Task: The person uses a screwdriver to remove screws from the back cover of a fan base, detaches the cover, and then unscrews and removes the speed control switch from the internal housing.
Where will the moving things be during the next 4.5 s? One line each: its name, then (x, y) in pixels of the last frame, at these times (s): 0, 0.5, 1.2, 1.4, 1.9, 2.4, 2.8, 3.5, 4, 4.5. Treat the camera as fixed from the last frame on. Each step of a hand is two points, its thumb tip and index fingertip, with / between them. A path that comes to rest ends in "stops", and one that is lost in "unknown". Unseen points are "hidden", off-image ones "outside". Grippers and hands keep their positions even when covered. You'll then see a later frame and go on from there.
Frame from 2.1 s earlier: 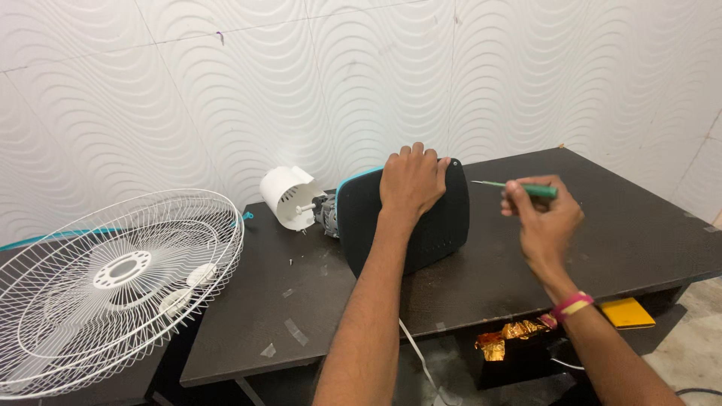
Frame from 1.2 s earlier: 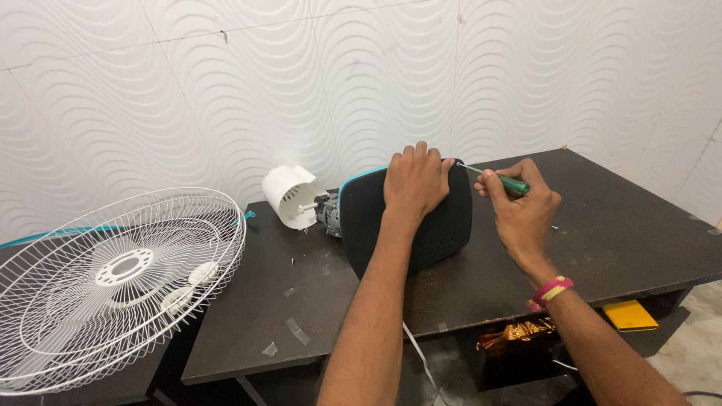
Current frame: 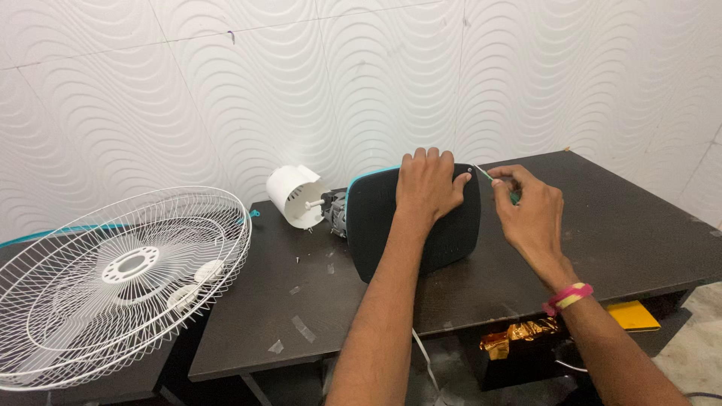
green-handled screwdriver: (499, 184) (502, 185) (492, 178) (484, 176) (485, 173) (486, 178) (487, 174) (491, 178) (491, 173) (479, 171)
right hand: (497, 179)/(495, 173) (497, 182)/(497, 179) (493, 179)/(494, 175) (487, 179)/(486, 175) (499, 183)/(491, 175) (487, 180)/(510, 191) (489, 177)/(499, 180) (496, 186)/(507, 186) (496, 179)/(494, 174) (492, 186)/(483, 169)

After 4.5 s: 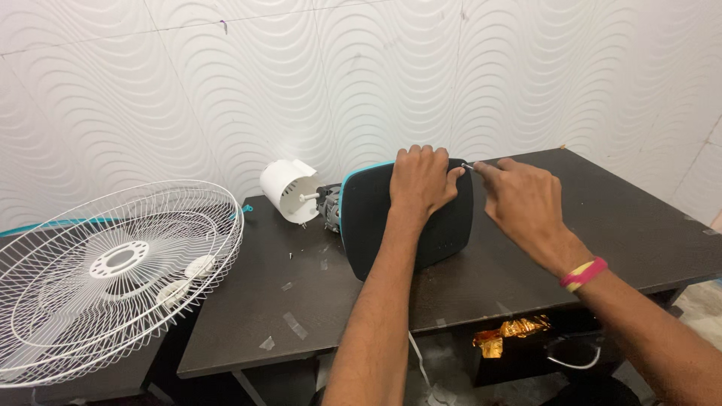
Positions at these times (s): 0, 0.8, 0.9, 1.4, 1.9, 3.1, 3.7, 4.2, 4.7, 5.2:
right hand: (486, 183)/(477, 166) (493, 168)/(486, 186) (491, 167)/(486, 185) (493, 178)/(480, 164) (487, 175)/(494, 175) (480, 177)/(479, 167) (480, 173)/(494, 180) (471, 181)/(486, 166) (486, 176)/(485, 163) (485, 174)/(479, 166)

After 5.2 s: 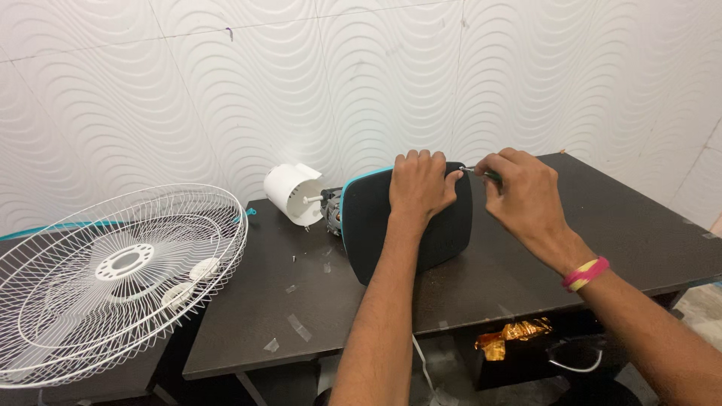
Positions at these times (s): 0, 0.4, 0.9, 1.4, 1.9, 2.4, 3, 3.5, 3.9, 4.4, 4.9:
green-handled screwdriver: (486, 173) (478, 171) (506, 163) (474, 159) (467, 166) (515, 199) (550, 228) (582, 204) (526, 186) (497, 199) (491, 201)
teal fan base with motor: (363, 173) (361, 173) (360, 173) (364, 173) (365, 173) (367, 174) (376, 174) (380, 172) (376, 172) (396, 172) (399, 171)
small silver screw: (461, 169) (460, 169) (540, 234) stops
left hand: (458, 176)/(431, 179) (457, 176)/(430, 181) (458, 176)/(432, 178) (449, 174)/(430, 178) (444, 169)/(431, 173) (441, 170)/(431, 180) (444, 169)/(433, 179) (441, 169)/(432, 182) (444, 172)/(438, 171) (380, 220)/(347, 192) (381, 239)/(342, 210)
right hand: (486, 177)/(480, 169) (479, 174)/(483, 170) (493, 156)/(495, 157) (460, 165)/(469, 176) (467, 171)/(466, 162) (507, 206)/(509, 199) (547, 239)/(549, 230) (565, 207)/(561, 212) (512, 190)/(503, 195) (478, 198)/(473, 191) (469, 206)/(477, 198)

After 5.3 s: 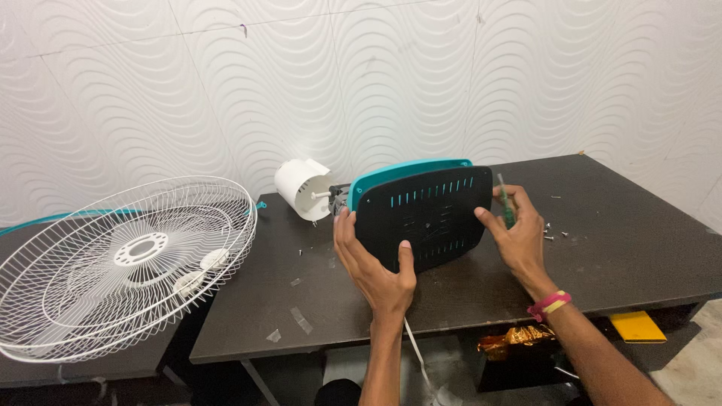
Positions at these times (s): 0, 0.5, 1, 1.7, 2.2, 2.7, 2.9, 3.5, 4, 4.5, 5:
green-handled screwdriver: (505, 203) (554, 223) (564, 227) (581, 230) (572, 227) (565, 230) (564, 230) (565, 232) (643, 240) (626, 234) (609, 228)
black vented base cover: (424, 222) (460, 244) (488, 295) (504, 321) (411, 329) (432, 318) (442, 313) (475, 297) (563, 213) (508, 187) (501, 188)
left hand: (406, 243)/(354, 213) (397, 266)/(390, 257) (426, 331)/(429, 327) (460, 356)/(467, 351) (387, 395)/(383, 387) unknown
right hand: (481, 208)/(495, 199) (518, 232)/(527, 221) (554, 243)/(545, 240) (566, 236)/(555, 234) (558, 239)/(548, 236) (552, 241)/(541, 239) (550, 241)/(540, 238) (562, 237)/(545, 240) (626, 240)/(612, 243) (613, 235)/(596, 240) (597, 233)/(579, 240)

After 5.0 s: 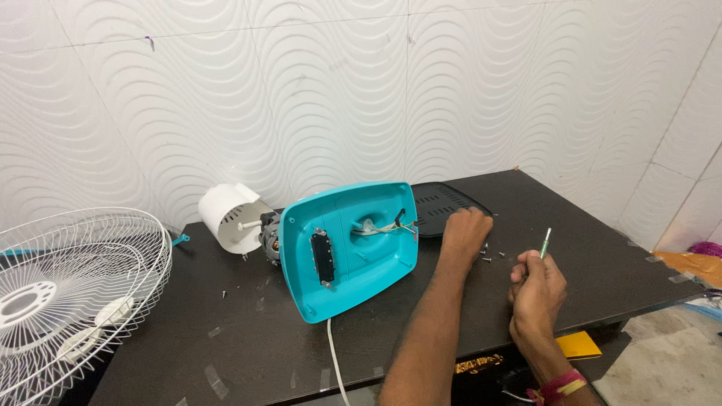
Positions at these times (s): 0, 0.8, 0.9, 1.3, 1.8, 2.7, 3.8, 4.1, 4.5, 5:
green-handled screwdriver: (544, 248) (524, 242) (502, 242) (475, 280) (452, 261) (454, 230) (396, 264) (417, 259) (439, 275) (448, 287)
black vented base cover: (442, 208) (448, 230) stops
teal fan base with motor: (350, 248) (350, 248) (350, 248) (349, 263) (347, 267) (342, 267) (354, 273) (354, 272) (357, 279) (348, 274)
white capacitor with wires: (367, 227) (367, 227) (367, 227) (367, 227) (367, 227) (367, 227) (381, 247) (383, 247) (409, 304) (425, 324)
left hand: (473, 226)/(476, 225) (459, 256)/(465, 242) (438, 278)/(446, 260) (311, 299)/(302, 289) (309, 290)/(283, 276) (265, 284)/(267, 279) (282, 279)/(282, 281) (282, 281)/(285, 284) (282, 282)/(284, 283) (270, 281)/(283, 292)
right hand: (534, 254)/(517, 262) (521, 251)/(501, 267) (501, 254)/(485, 270) (461, 282)/(459, 285) (435, 262)/(440, 248) (439, 247)/(418, 232) (399, 262)/(392, 247) (401, 254)/(398, 241) (420, 269)/(408, 261) (426, 267)/(431, 251)

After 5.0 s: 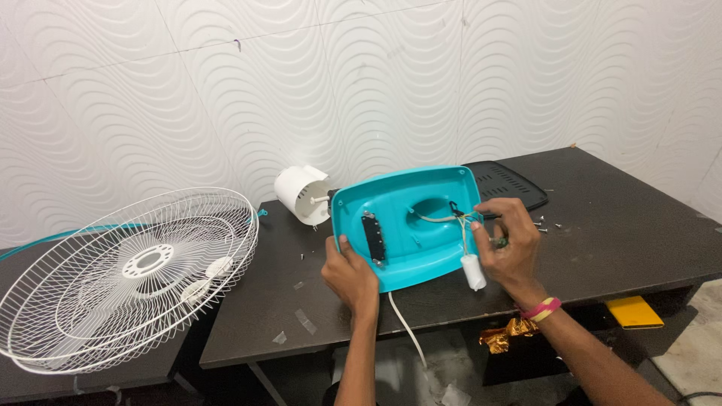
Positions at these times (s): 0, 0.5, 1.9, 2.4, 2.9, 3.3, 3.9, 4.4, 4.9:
green-handled screwdriver: (495, 239) (484, 234) (509, 212) (505, 218) (507, 214) (505, 218) (488, 226) stops
teal fan base with motor: (407, 227) (380, 217) (400, 229) (384, 239) (384, 240) (386, 240) (397, 239) (404, 241) (407, 238)
white capacitor with wires: (474, 272) (432, 254) (458, 279) (448, 306) (451, 307) (449, 299) (447, 304) (448, 298) (452, 296)
left hand: (342, 235)/(351, 246) (322, 245)/(338, 254) (361, 245)/(334, 238) (472, 272)/(451, 227) (453, 263)/(453, 243) (442, 245)/(448, 225) (444, 257)/(457, 239) (390, 268)/(396, 252) (369, 258)/(323, 235)
right hand: (475, 223)/(480, 209) (467, 226)/(464, 198) (476, 215)/(465, 203) (465, 230)/(462, 219) (480, 214)/(464, 222) (477, 221)/(463, 216) (486, 234)/(484, 214) (489, 225)/(486, 217) (489, 228)/(486, 214)

